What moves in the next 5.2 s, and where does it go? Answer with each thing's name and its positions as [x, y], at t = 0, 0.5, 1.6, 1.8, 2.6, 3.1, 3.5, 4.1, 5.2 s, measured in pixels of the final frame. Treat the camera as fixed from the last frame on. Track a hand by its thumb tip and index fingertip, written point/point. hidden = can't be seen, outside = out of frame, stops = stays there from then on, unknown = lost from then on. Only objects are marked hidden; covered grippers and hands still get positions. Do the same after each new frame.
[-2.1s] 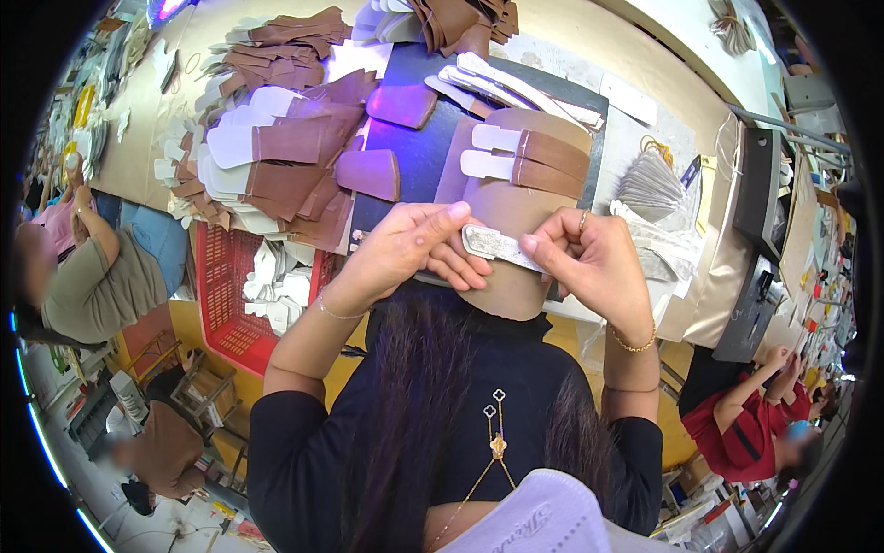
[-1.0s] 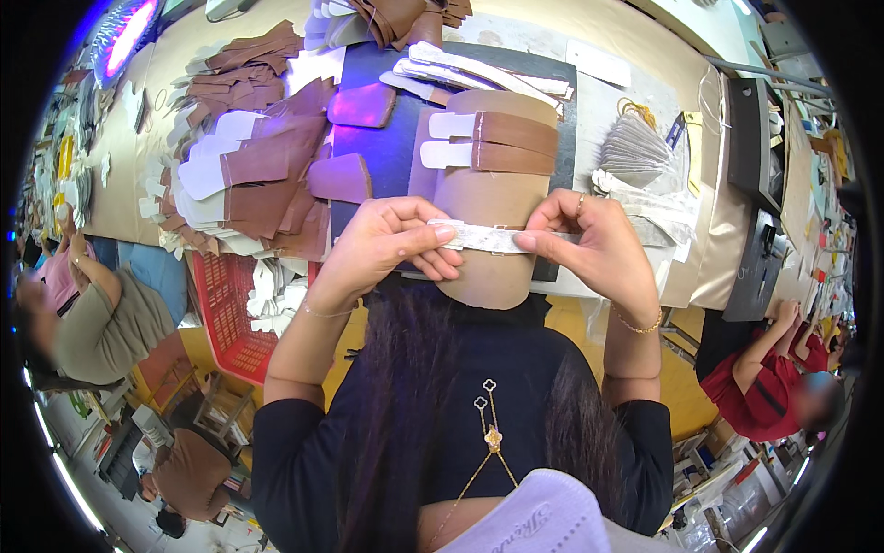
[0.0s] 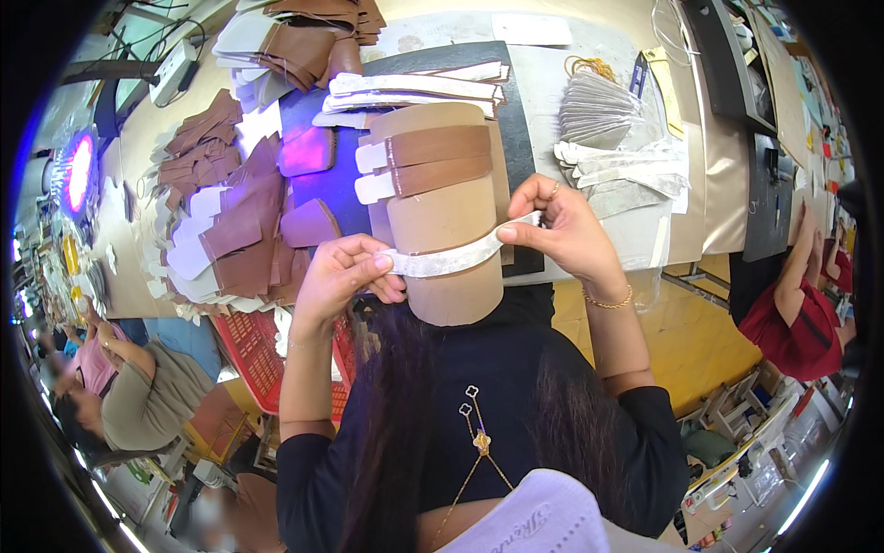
brown leather strap with white tab: [453, 250] [444, 249] [448, 237] [451, 237] [403, 88] hidden hidden hidden hidden
white backing strip: [460, 259] [451, 260] [450, 247] [453, 246] [404, 75] hidden hidden hidden hidden
brown leather strap with white tab: [427, 145] [427, 145] [427, 145] [427, 145] [427, 145] [427, 143] [494, 161] [451, 267] [445, 258]
white backing strip: hidden hidden hidden hidden hidden [655, 131] [716, 140] [485, 267] [455, 263]
left hand: [386, 255]/[392, 257] [378, 255]/[386, 257] [388, 248]/[395, 251] [386, 247]/[393, 251] [334, 82]/[328, 80] [367, 140]/[366, 157] [456, 179]/[450, 169] [382, 233]/[407, 259] [409, 254]/[422, 265]
right hand: [502, 231]/[515, 215] [500, 222]/[504, 212] [494, 300]/[507, 209] [516, 274]/[517, 199] [619, 183]/[622, 182] [659, 157]/[657, 134] [714, 158]/[717, 138] [497, 261]/[501, 260] [453, 256]/[473, 261]

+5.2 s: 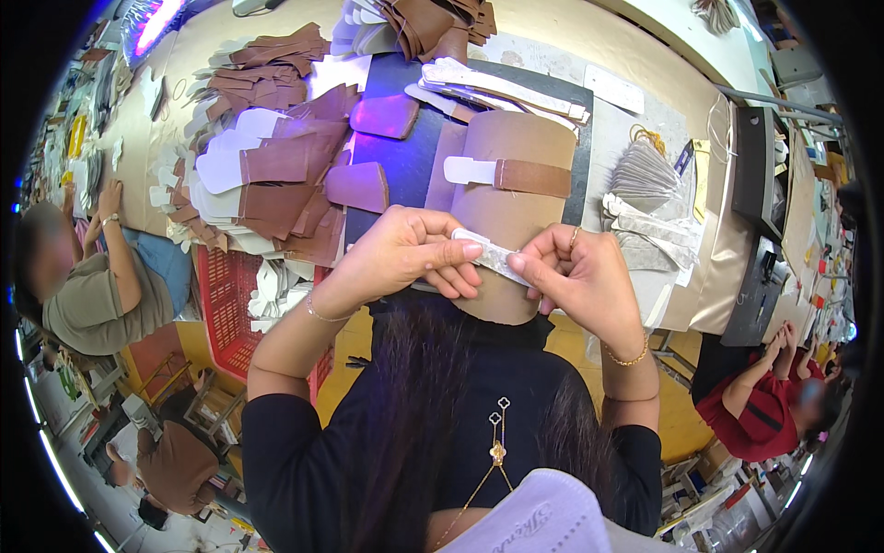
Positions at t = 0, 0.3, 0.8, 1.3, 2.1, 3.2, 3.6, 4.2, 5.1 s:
brown leather strap with white tab: [508, 257] [518, 258] [515, 258] [505, 258] [489, 261] [498, 251] [529, 298] [514, 106] hidden
white backing strip: [512, 265] [518, 272] [517, 270] [506, 272] [484, 274] [493, 262] [517, 306] [512, 94] hidden
left hand: [476, 242]/[476, 259] [466, 239]/[467, 257] [459, 235]/[459, 256] [439, 235]/[439, 252] [432, 238]/[433, 249] [439, 236]/[440, 252] [474, 292]/[470, 290] [448, 65]/[424, 76] [596, 255]/[611, 221]
right hand: [516, 258]/[526, 269] [528, 278]/[542, 273] [529, 269]/[543, 274] [548, 281]/[561, 282] [538, 253]/[540, 254] [499, 335]/[547, 253] [627, 240]/[631, 220] [640, 242]/[641, 226] [660, 256]/[665, 242]

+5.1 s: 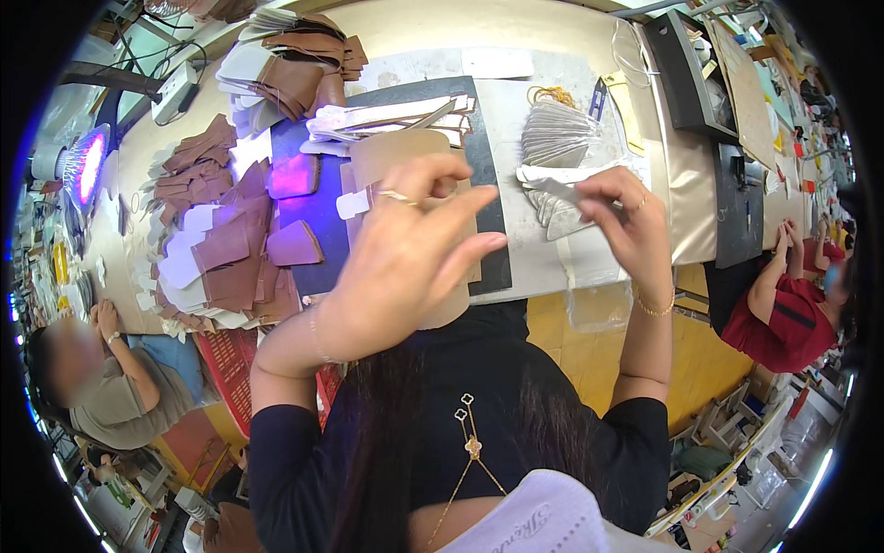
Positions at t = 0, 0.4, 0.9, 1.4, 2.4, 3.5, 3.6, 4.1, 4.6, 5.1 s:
brown leather strap with white tab: [376, 195] [376, 195] [376, 195] [376, 195] [410, 265] [413, 270] [413, 270] [423, 256] [428, 253] [417, 254]
white backing strip: [566, 191] [521, 286] [460, 259] [419, 260] [456, 264] [416, 267] [416, 267] [425, 266] [427, 267] [419, 266]
white backing strip with grey underside: hidden [545, 280] [681, 243] [586, 196] stops
left hand: [481, 238]/[481, 199] [513, 303]/[513, 298] [408, 260]/[417, 271] [398, 270]/[394, 279] [368, 254]/[383, 271] [377, 263]/[392, 273] [377, 263]/[392, 273] [373, 262]/[388, 274] [372, 263]/[387, 274] [339, 265]/[351, 275]
right hand: [583, 208]/[581, 192] [529, 296]/[530, 265] [692, 219]/[691, 203] [453, 263]/[438, 235] [464, 254]/[470, 254] [415, 258]/[433, 259] [415, 258]/[431, 259] [438, 268]/[442, 253] [433, 264]/[453, 241] [467, 262]/[480, 228]

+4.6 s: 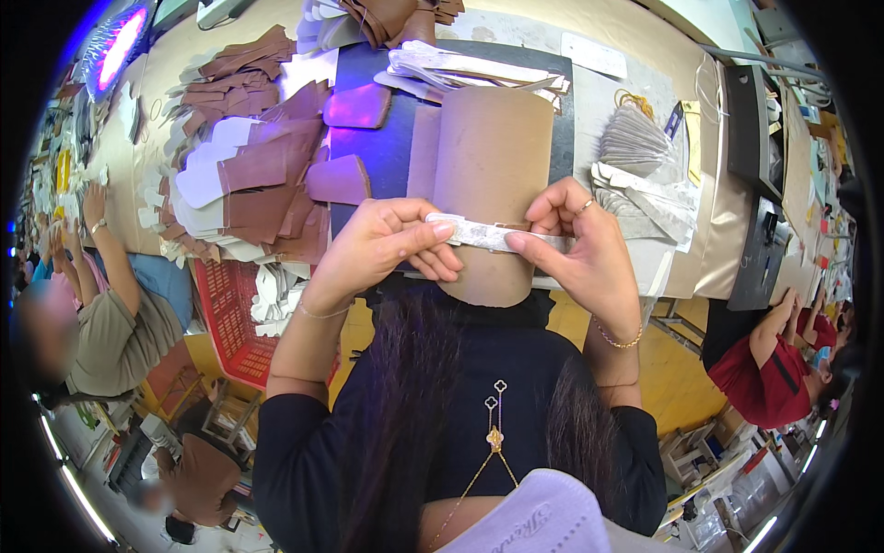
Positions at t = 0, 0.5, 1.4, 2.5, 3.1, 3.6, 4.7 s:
brown leather strap with white tab: [507, 225] [486, 221] [468, 225] [474, 220] [537, 93] hidden hidden
white backing strip: [503, 239] [493, 236] [480, 239] [478, 233] [549, 108] hidden hidden
white backing strip with grey underside: [644, 212] [644, 212] [644, 212] [644, 212] [644, 212] [644, 212] [707, 204]
left hand: [445, 220]/[453, 236] [399, 214]/[407, 228] [409, 213]/[414, 224] [416, 215]/[424, 226] [436, 69]/[434, 88] [315, 83]/[303, 83] [165, 226]/[170, 233]
right hand: [512, 239]/[535, 219] [548, 245]/[567, 214] [531, 220]/[549, 208] [544, 267]/[552, 188] [643, 210]/[650, 196] [676, 207]/[676, 199] [707, 202]/[707, 194]

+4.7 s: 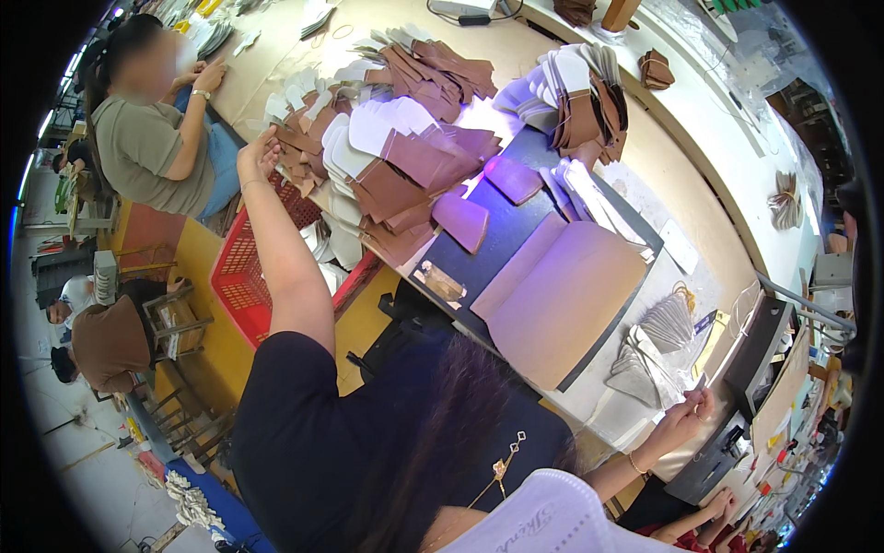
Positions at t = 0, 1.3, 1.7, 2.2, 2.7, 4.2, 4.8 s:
white backing strip with grey underside: [699, 391] [692, 388] [597, 333] [570, 326] [565, 325] [563, 332] [539, 332]
brown leather strap with white tab: hidden [578, 320] [568, 336] [562, 336] [562, 332] [568, 323] [538, 323]
left hand: [274, 126]/[272, 135] [556, 304]/[569, 275] [550, 286]/[550, 293] [542, 261]/[539, 303] [542, 304]/[540, 308] [519, 283]/[517, 292] [504, 279]/[503, 287]
right hand: [698, 394]/[700, 388] [691, 387]/[698, 376] [594, 337]/[597, 337] [570, 319]/[574, 332] [569, 321]/[573, 331] [587, 343]/[595, 348] [579, 340]/[584, 338]

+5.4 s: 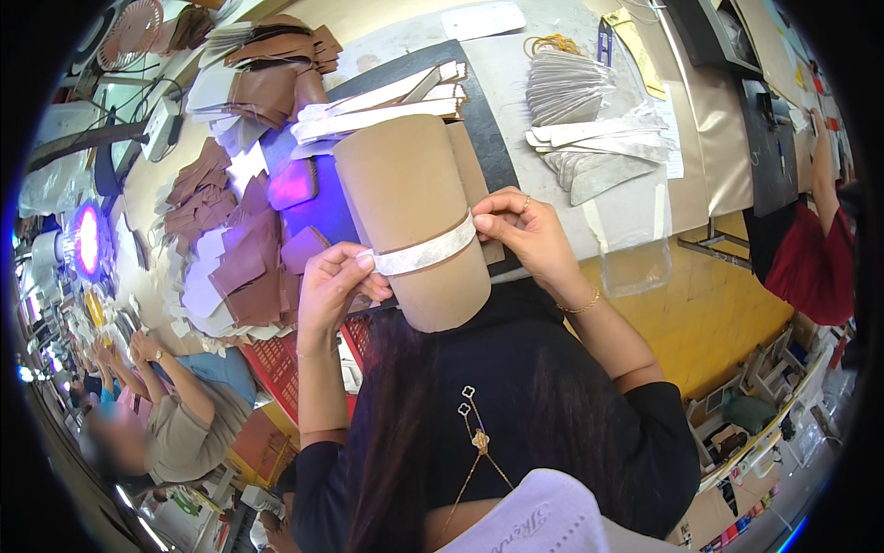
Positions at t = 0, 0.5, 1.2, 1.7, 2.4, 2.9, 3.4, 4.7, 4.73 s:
white backing strip with grey underside: [431, 252] [435, 236] [436, 262] [364, 104] hidden hidden hidden hidden hidden
brown leather strap with white tab: [427, 242] [426, 234] [442, 275] [356, 119] hidden hidden hidden hidden hidden
brown leather strap with white tab: hidden hidden hidden hidden hidden hidden [178, 254] [188, 185] [192, 186]
white backing strip: hidden hidden hidden hidden [591, 128] [591, 128] [591, 132] [257, 117] [235, 127]
left hand: [363, 256]/[374, 257] [363, 258]/[373, 258] [371, 261]/[379, 256] [317, 120]/[310, 134] [172, 251]/[171, 256] [181, 259]/[177, 260] [163, 288]/[165, 277] [148, 199]/[149, 179] [147, 200]/[147, 180]
right hand: [480, 221]/[477, 209] [433, 342]/[379, 292] [582, 154]/[574, 132] [604, 132]/[596, 115] [605, 131]/[601, 123] [615, 133]/[614, 131] [621, 136]/[616, 130] [285, 118]/[267, 95] [251, 134]/[234, 111]

